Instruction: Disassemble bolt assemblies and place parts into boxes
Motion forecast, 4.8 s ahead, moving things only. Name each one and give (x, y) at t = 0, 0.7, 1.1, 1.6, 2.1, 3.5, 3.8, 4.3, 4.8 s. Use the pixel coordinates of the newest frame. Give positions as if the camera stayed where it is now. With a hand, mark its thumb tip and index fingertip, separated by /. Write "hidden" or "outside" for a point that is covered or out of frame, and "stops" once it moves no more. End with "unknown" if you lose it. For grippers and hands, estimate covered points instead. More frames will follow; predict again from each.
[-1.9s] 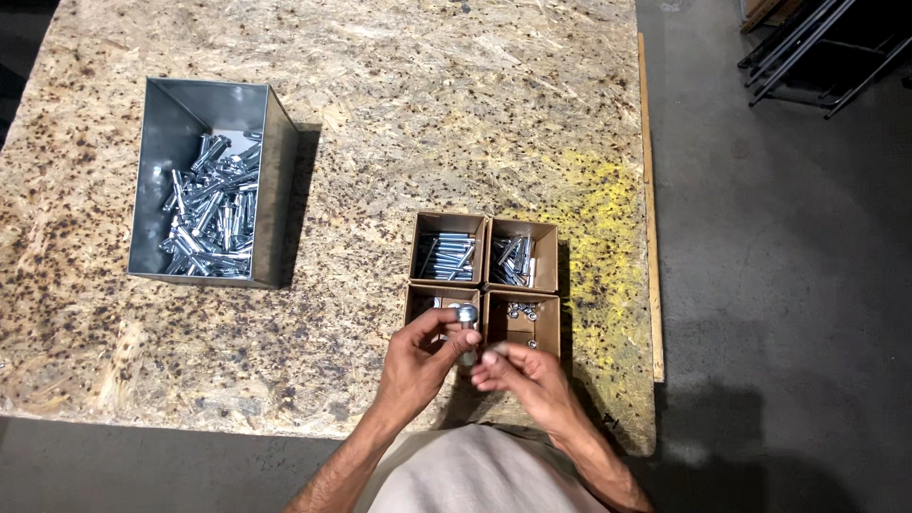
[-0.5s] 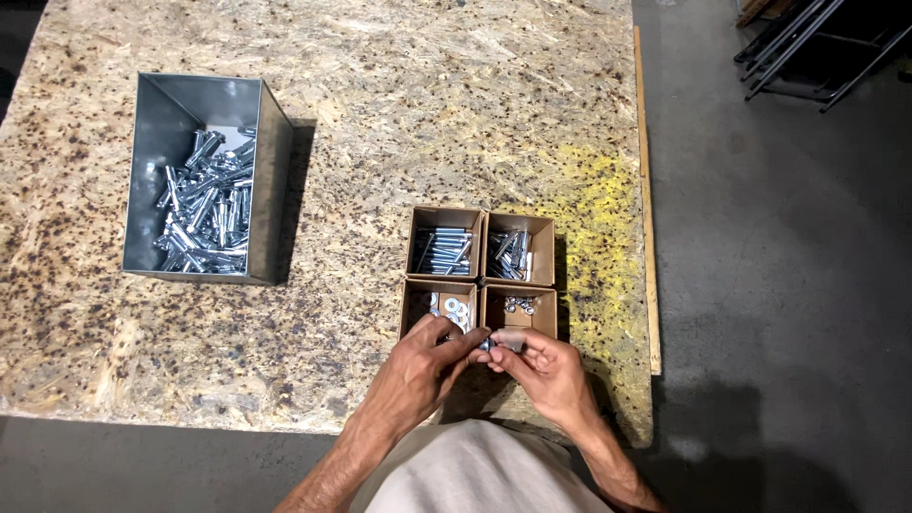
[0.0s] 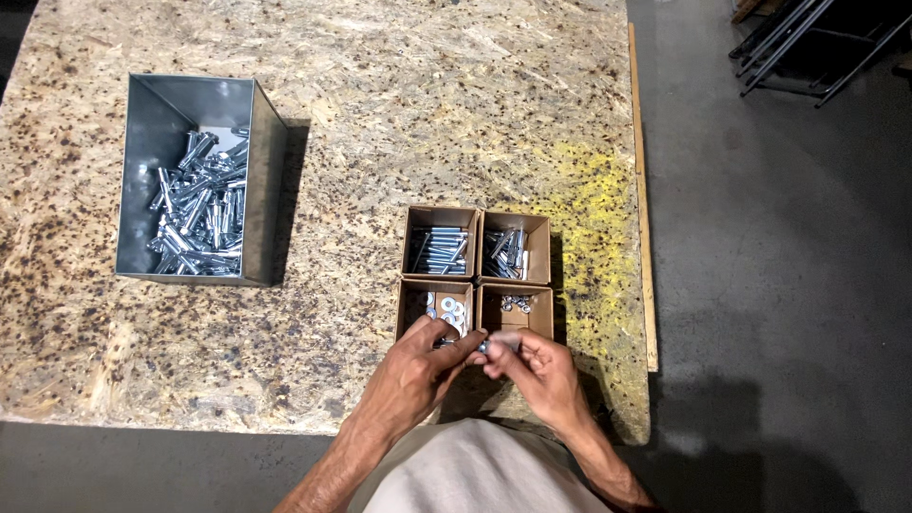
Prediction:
metal anchor sleeve: (450, 343) (449, 343) (449, 344) (450, 344) (452, 342) (458, 343) (456, 351) (379, 331) (435, 331)
steel threaded bolt: hidden hidden hidden hidden hidden hidden hidden (367, 339) (417, 336)
flat metal washer: hidden hidden hidden hidden hidden (476, 342) (472, 352) (450, 317) hidden
left hand: (473, 363)/(482, 332) (472, 364)/(481, 329) (471, 363)/(483, 332) (473, 363)/(485, 331) (473, 360)/(484, 328) (468, 350)/(476, 332) (463, 359)/(476, 341) (370, 339)/(391, 311) (415, 346)/(442, 319)
right hand: (494, 354)/(486, 340) (495, 354)/(483, 348) (491, 359)/(488, 344) (491, 357)/(491, 342) (494, 359)/(492, 341) (476, 364)/(475, 321) (472, 372)/(474, 344) (444, 341)/(447, 300) (443, 345)/(443, 309)

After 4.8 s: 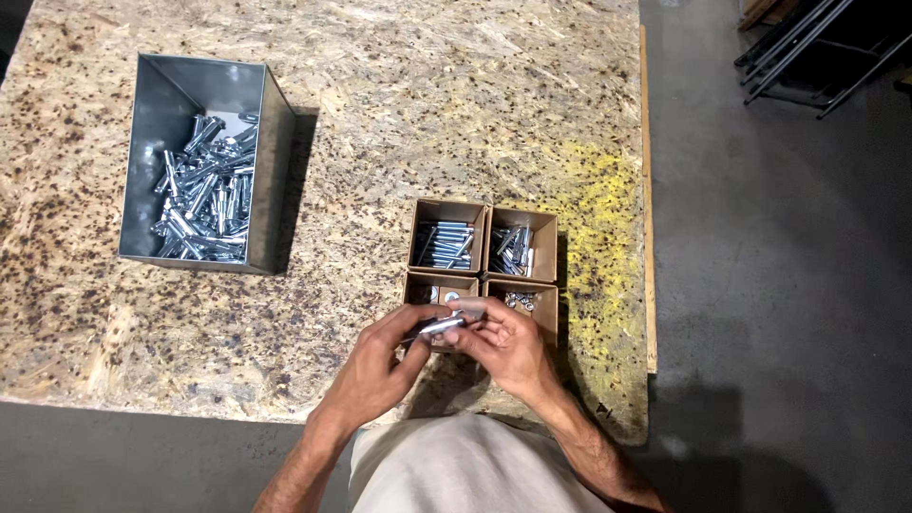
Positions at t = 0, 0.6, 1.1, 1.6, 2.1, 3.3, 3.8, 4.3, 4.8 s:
metal anchor sleeve: (442, 325) (464, 315) (528, 301) (552, 281) (542, 252) hidden hidden hidden hidden
steel threaded bolt: (425, 329) (418, 330) (422, 249) (439, 251) hidden hidden hidden hidden hidden
left hand: (422, 340)/(449, 313) (418, 342)/(434, 307) (404, 266)/(413, 252) (427, 254)/(433, 222) (423, 317)/(425, 290) (362, 273)/(361, 246) (119, 236)/(98, 192) (180, 210)/(155, 199) (158, 190)/(143, 187)
right hand: (449, 339)/(450, 304) (483, 321)/(481, 303) (559, 307)/(554, 301) (574, 299)/(579, 283) (556, 237)/(554, 225) (622, 270)/(604, 264) (604, 288)/(587, 283) (605, 279)/(590, 285) (622, 281)/(606, 279)

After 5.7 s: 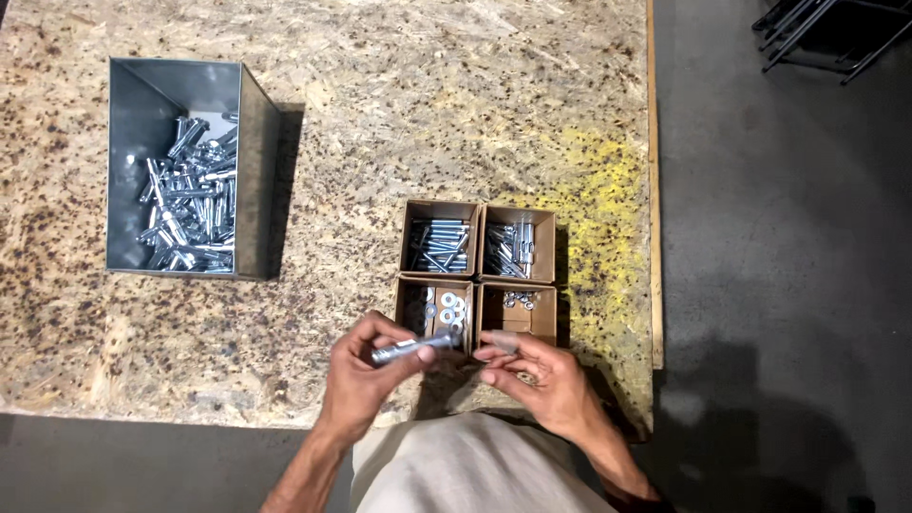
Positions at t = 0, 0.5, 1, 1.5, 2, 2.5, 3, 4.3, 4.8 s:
metal anchor sleeve: (406, 349) (441, 381) (452, 369) hidden hidden hidden hidden (439, 358) (431, 357)
steel threaded bolt: (415, 346) (446, 379) (459, 366) hidden hidden hidden hidden (447, 357) (437, 355)
small hex nut: (455, 336) (469, 374) (471, 364) (473, 372) (477, 369) (476, 368) (480, 371) (530, 333) hidden
flat metal washer: (447, 338) (461, 375) (465, 363) (468, 372) (472, 369) (471, 369) hidden (454, 357) (450, 352)
left hand: (426, 358)/(407, 349) (472, 409)/(474, 363) (458, 380)/(470, 365) (464, 392)/(474, 378) (467, 387)/(476, 365) (464, 388)/(477, 366) (467, 388)/(480, 363) (447, 374)/(455, 366) (450, 370)/(452, 341)
right hand: (488, 383)/(484, 338) (475, 389)/(473, 370) (489, 373)/(481, 348) (481, 378)/(475, 368) (480, 379)/(477, 364) (481, 380)/(477, 362) (481, 375)/(477, 361) (531, 342)/(533, 328) (528, 348)/(526, 332)

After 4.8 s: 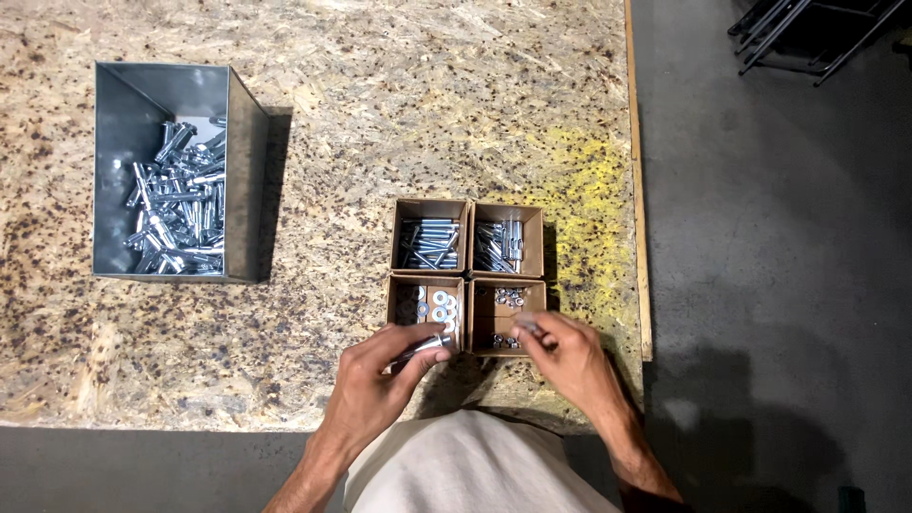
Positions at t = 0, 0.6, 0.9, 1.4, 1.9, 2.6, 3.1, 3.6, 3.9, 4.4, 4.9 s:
metal anchor sleeve: (425, 346) (454, 337) (456, 325) (463, 328) (478, 333) (494, 310) (493, 311) (454, 341) (354, 367) (348, 371) (368, 375)
steel threaded bolt: (430, 345) (459, 330) (460, 320) (469, 324) (478, 324) (432, 312) (432, 312) (432, 312) (432, 312) (432, 293) (432, 272)
flat metal washer: (443, 341) (465, 326) (466, 315) (481, 318) (478, 321) (396, 293) (419, 303) (429, 324) hidden hidden hidden
left hand: (443, 358)/(444, 330) (460, 334)/(467, 303) (461, 323)/(461, 299) (478, 326)/(477, 304) (481, 337)/(468, 314) (393, 305)/(383, 290) (421, 317)/(410, 293) (444, 344)/(430, 326) (353, 366)/(351, 357) (347, 372)/(342, 364) (370, 373)/(363, 367)
right hand: (520, 338)/(517, 323) (449, 382)/(459, 380) (454, 360)/(449, 330) (451, 346)/(461, 318) (476, 343)/(477, 320) (487, 324)/(487, 309) (484, 326)/(486, 308) (442, 365)/(443, 348) (444, 296)/(435, 288) (438, 306)/(435, 321) (434, 263)/(430, 255)

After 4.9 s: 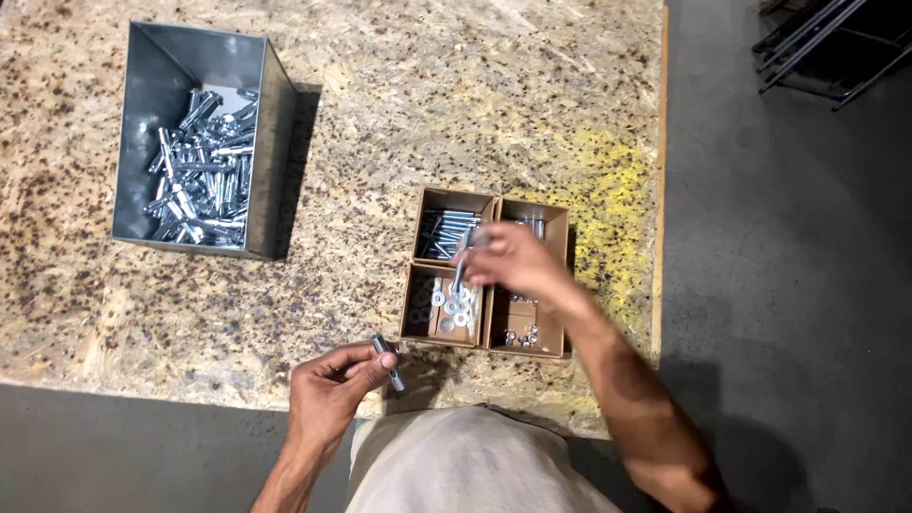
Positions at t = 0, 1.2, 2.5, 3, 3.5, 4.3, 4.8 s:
metal anchor sleeve: (388, 363) (400, 351) (374, 356) (338, 348) (401, 330) (556, 261) hidden
flat metal washer: hidden hidden (577, 290) (484, 303) hidden hidden hidden
left hand: (390, 361)/(383, 355) (402, 350)/(396, 344) (370, 357)/(372, 357) (334, 349)/(337, 342) (390, 335)/(391, 323) (472, 355)/(466, 320) (446, 338)/(448, 313)
right hand: (464, 257)/(459, 249) (773, 165)/(705, 181) (596, 296)/(583, 290) (498, 306)/(495, 300) (491, 321)/(481, 312) (587, 270)/(579, 260) (584, 236)/(581, 225)

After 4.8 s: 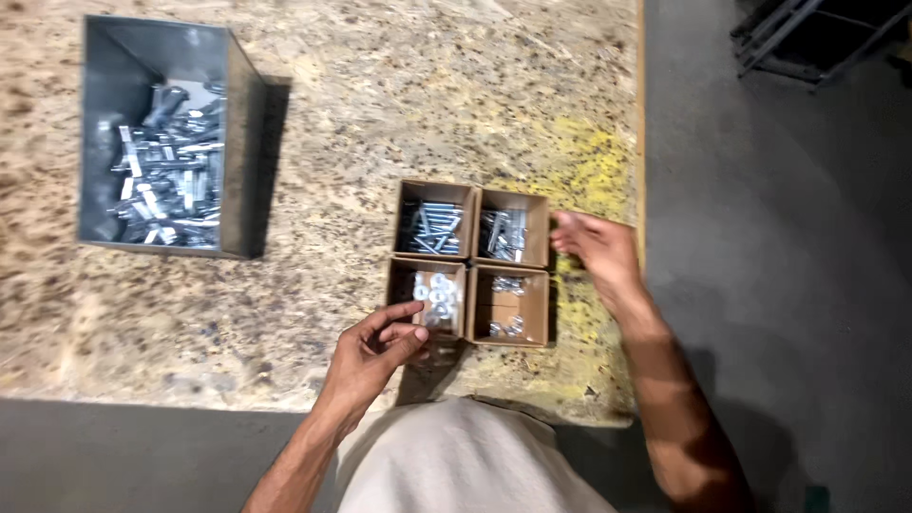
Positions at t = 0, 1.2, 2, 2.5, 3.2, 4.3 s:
bolt assembly with sleeve, washer and nut: hidden (78, 117) (438, 289) (463, 335) stops
left hand: (423, 331)/(426, 306) (74, 114)/(68, 100) (429, 290)/(416, 277) (470, 346)/(479, 328) (469, 349)/(478, 327) (468, 350)/(477, 320)
right hand: (561, 223)/(558, 212) (611, 259)/(592, 252) (498, 321)/(491, 291) (482, 343)/(482, 323) (483, 356)/(485, 316) (482, 347)/(485, 318)

